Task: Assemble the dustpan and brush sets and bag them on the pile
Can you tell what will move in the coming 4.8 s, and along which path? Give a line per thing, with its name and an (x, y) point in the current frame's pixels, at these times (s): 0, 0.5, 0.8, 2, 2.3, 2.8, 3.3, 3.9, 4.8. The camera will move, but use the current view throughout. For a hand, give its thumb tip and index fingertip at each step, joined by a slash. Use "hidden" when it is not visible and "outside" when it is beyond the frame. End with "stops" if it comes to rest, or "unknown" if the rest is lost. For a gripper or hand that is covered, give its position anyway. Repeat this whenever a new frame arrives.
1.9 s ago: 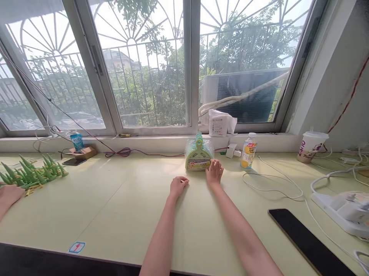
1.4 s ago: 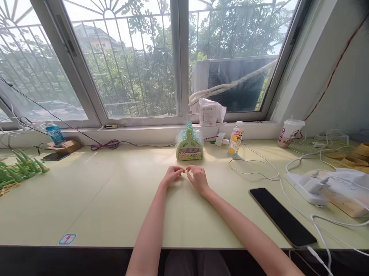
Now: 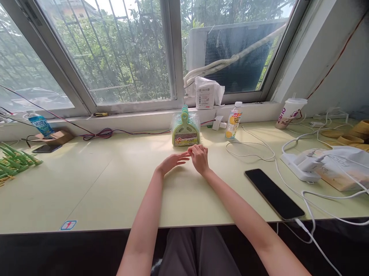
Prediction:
left hand: (181, 154)/(190, 153) (182, 155)/(190, 152) (182, 155)/(189, 150) (182, 154)/(190, 149) (183, 155)/(189, 149) (182, 155)/(189, 148) (182, 153)/(188, 149) (176, 150)/(177, 148) (173, 150)/(176, 148)
right hand: (189, 151)/(188, 152) (191, 151)/(189, 153) (192, 151)/(189, 154) (189, 150)/(189, 150) (189, 150)/(188, 152) (190, 150)/(190, 152) (193, 148)/(192, 150) (201, 145)/(205, 146) (198, 142)/(201, 141)

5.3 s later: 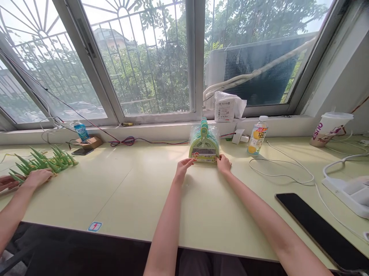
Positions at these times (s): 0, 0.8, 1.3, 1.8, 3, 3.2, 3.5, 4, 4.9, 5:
light green dustpan: (204, 149) (203, 163) (205, 162) (202, 162) (207, 162) (206, 164) (213, 160) (216, 160) (212, 162) (213, 160)
small green brush with gray bristles: (204, 150) (203, 162) (205, 162) (202, 162) (207, 161) (206, 163) (214, 159) stops
colorful label card: (204, 157) (203, 172) (205, 172) (203, 172) (213, 170) (212, 171) (221, 166) stops
clear plastic bag: (204, 146) (203, 159) (205, 159) (202, 159) (204, 159) (201, 160) (172, 143) (169, 155) (170, 153) (171, 152)
left hand: (194, 160)/(195, 160) (191, 159)/(191, 157) (190, 160)/(193, 158) (191, 159)/(191, 156) (191, 160)/(195, 161) (188, 158)/(189, 159) (166, 157)/(169, 156) (171, 158)/(169, 156) (168, 157)/(155, 157) (178, 154)/(173, 150)
right hand: (216, 157)/(217, 157) (217, 169)/(218, 168) (218, 168)/(218, 168) (218, 168)/(216, 167) (216, 165)/(222, 162) (215, 166)/(219, 161) (223, 163)/(228, 160) (226, 163)/(230, 161) (223, 164)/(226, 162) (223, 163)/(227, 161)

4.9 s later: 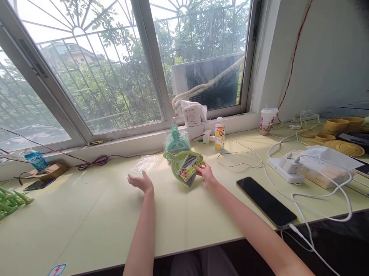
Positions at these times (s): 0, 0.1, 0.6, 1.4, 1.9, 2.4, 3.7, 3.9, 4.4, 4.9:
light green dustpan: (184, 166) (185, 164) (178, 165) (189, 176) (193, 179) (182, 174) (172, 182) (179, 179) (199, 183) (197, 184)
small green brush with gray bristles: (184, 164) (185, 162) (179, 164) (186, 178) (190, 180) (205, 175) (211, 182) (208, 179) (201, 183) (199, 185)
colorful label card: (190, 169) (191, 168) (213, 154) (230, 164) stops
left hand: (143, 170)/(129, 173) (152, 165)/(147, 162) (170, 166)/(171, 165) (179, 168)/(183, 165) (180, 168)/(186, 163) (171, 167)/(175, 166) (160, 175)/(160, 178) (166, 176)/(166, 179) (184, 178)/(185, 181) (178, 181)/(185, 176)
right hand: (194, 166)/(197, 163) (195, 165)/(198, 162) (215, 157)/(204, 159) (189, 166)/(187, 163) (193, 164)/(193, 171) (204, 157)/(203, 167) (203, 175)/(206, 174) (200, 171)/(202, 171) (193, 176)/(194, 176) (188, 179)/(191, 179)

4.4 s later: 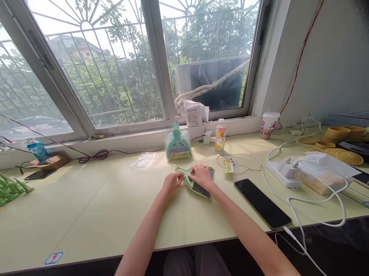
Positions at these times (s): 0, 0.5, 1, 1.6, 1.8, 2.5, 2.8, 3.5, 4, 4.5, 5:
light green dustpan: (197, 182) (195, 183) (196, 182) (194, 183) (193, 182) (173, 166) (172, 167) (180, 170) (180, 168) stops
small green brush with gray bristles: (199, 182) (197, 184) (198, 182) (195, 184) (192, 183) (175, 168) (174, 168) (178, 170) (179, 168) (179, 167) (181, 166)
colorful label card: (228, 165) (228, 165) (228, 165) (228, 165) (228, 165) (228, 163) (222, 163) (176, 176) (178, 175) (181, 172) (185, 172)
left hand: (182, 177)/(184, 179) (177, 179)/(183, 174) (178, 180)/(183, 179) (176, 174)/(182, 166) (179, 171)/(175, 160) (168, 169)/(165, 165) (170, 171)/(166, 166) (173, 168)/(176, 166) (174, 172)/(174, 165) (173, 170)/(173, 164) (174, 170)/(176, 164)
right hand: (191, 175)/(192, 175) (186, 178)/(189, 178) (187, 179)/(188, 178) (186, 178)/(187, 172) (187, 174)/(188, 170) (219, 165)/(218, 161) (218, 168)/(215, 166) (183, 175)/(176, 176) (184, 179)/(179, 178) (189, 167)/(196, 161) (187, 169)/(187, 167)

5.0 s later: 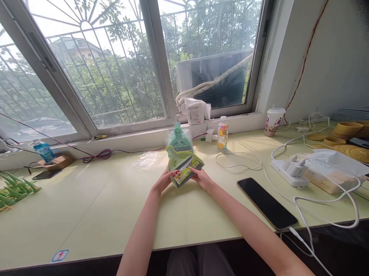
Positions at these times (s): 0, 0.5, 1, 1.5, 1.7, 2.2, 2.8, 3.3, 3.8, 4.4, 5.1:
light green dustpan: (184, 166) (187, 165) (187, 166) (187, 167) (186, 167) (186, 168) (183, 171) (183, 171) (183, 178) (183, 177) (183, 167)
small green brush with gray bristles: (183, 166) (186, 165) (186, 166) (186, 167) (186, 167) (185, 168) (183, 171) (183, 171) (183, 177) (183, 176) (183, 166)
colorful label card: (187, 171) (190, 170) (190, 170) (190, 171) (189, 171) (189, 173) (188, 175) (188, 175) (188, 182) (188, 180) (187, 172)
clear plastic bag: (146, 159) (146, 159) (143, 164) (140, 175) (140, 174) (144, 174) (145, 170) (145, 170) (148, 171) (156, 170) (174, 153)
left hand: (176, 170)/(178, 163) (162, 173)/(159, 166) (160, 172)/(158, 166) (156, 173)/(153, 165) (152, 177)/(154, 172) (156, 174)/(155, 172) (152, 171)/(154, 165) (153, 170)/(156, 165) (154, 170)/(151, 161) (159, 167)/(159, 162) (162, 161)/(145, 156)

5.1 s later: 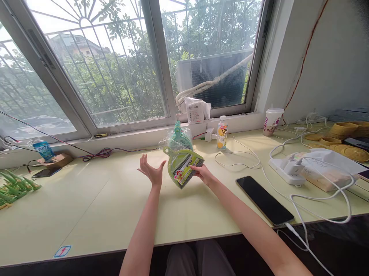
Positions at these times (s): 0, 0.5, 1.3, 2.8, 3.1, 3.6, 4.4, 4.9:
light green dustpan: (183, 166) (183, 163) (185, 159) (186, 156) (187, 157) (188, 154) (185, 157) (180, 162)
small green brush with gray bristles: (183, 165) (183, 163) (186, 160) (186, 158) (187, 158) (188, 156) (185, 158) (181, 162)
colorful label card: (187, 170) (186, 168) (188, 166) (188, 163) (189, 163) (191, 160) (188, 162) (184, 167)
clear plastic bag: (175, 152) (180, 155) (182, 151) (184, 150) (184, 150) (186, 149) (183, 151) (178, 157)
left hand: (162, 160)/(146, 155) (172, 163)/(175, 158) (181, 168)/(179, 160) (175, 162)/(176, 156) (176, 163)/(176, 156) (179, 164)/(185, 160) (162, 161)/(177, 156) (176, 164)/(183, 160)
right hand: (189, 166)/(188, 161) (188, 165)/(188, 162) (193, 162)/(192, 161) (194, 163)/(197, 161) (194, 163)/(197, 161) (196, 161)/(199, 159) (194, 162)/(196, 160) (190, 164)/(191, 162)

